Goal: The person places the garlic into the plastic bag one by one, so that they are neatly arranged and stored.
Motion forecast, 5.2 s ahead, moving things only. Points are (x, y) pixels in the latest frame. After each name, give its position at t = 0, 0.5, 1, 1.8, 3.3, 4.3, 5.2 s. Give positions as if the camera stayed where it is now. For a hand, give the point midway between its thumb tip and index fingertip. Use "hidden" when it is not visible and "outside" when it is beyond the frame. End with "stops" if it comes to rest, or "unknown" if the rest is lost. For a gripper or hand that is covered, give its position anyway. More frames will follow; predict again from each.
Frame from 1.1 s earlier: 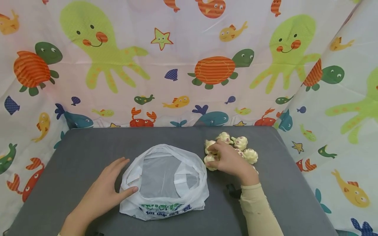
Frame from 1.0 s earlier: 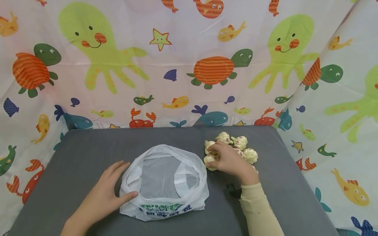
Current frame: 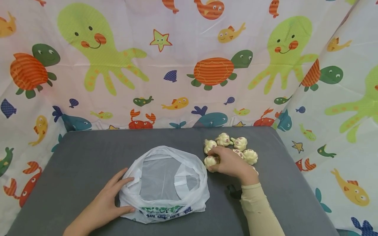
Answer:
white garlic bulb: (211, 163) (211, 163) (210, 163) (210, 161) (207, 155) (197, 160) (188, 168)
right hand: (209, 162) (209, 162) (209, 161) (209, 159) (206, 154) (197, 159) (188, 166)

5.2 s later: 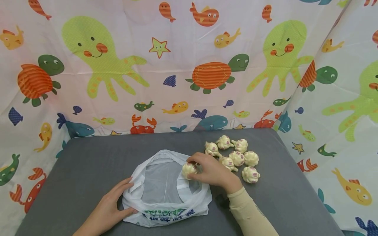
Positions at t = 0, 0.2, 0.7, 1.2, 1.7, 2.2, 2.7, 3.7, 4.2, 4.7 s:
right hand: (189, 169) (188, 170) (187, 172) (186, 173) (186, 172) (185, 172) (187, 167) (196, 156) (203, 150) (207, 148)

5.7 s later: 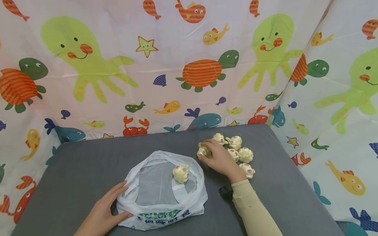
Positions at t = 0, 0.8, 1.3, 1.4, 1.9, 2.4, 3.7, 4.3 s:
white garlic bulb: (204, 152) (203, 153) (203, 153) (203, 153) (203, 152) (201, 152) (192, 157) (190, 160)
right hand: (201, 150) (201, 152) (201, 152) (201, 152) (202, 150) (199, 151) (191, 156) (189, 158)

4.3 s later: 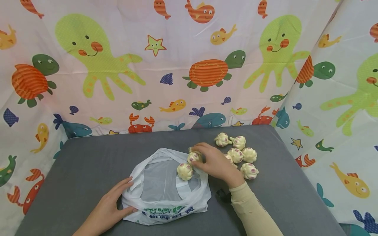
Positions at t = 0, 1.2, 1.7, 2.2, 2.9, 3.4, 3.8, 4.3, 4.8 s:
white garlic bulb: (194, 158) (191, 161) (189, 164) (187, 165) (186, 167) stops
right hand: (193, 156) (189, 160) (187, 162) (186, 163) (184, 166) stops

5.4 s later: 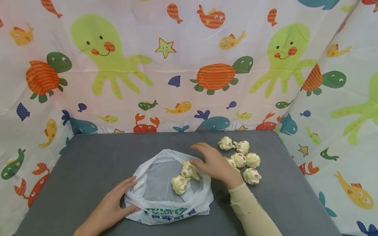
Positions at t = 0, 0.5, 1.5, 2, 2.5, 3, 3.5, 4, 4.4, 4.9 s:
right hand: (192, 154) (201, 145) (215, 139) (221, 138) (222, 140) (222, 142) stops

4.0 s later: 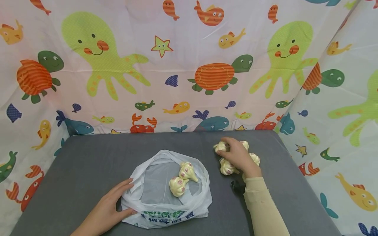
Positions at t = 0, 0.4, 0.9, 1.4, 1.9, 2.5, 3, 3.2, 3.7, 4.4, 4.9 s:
white garlic bulb: (221, 147) (221, 148) (221, 147) (221, 147) (220, 146) (217, 147) (212, 149) (210, 150) (205, 153) (197, 158) (195, 161)

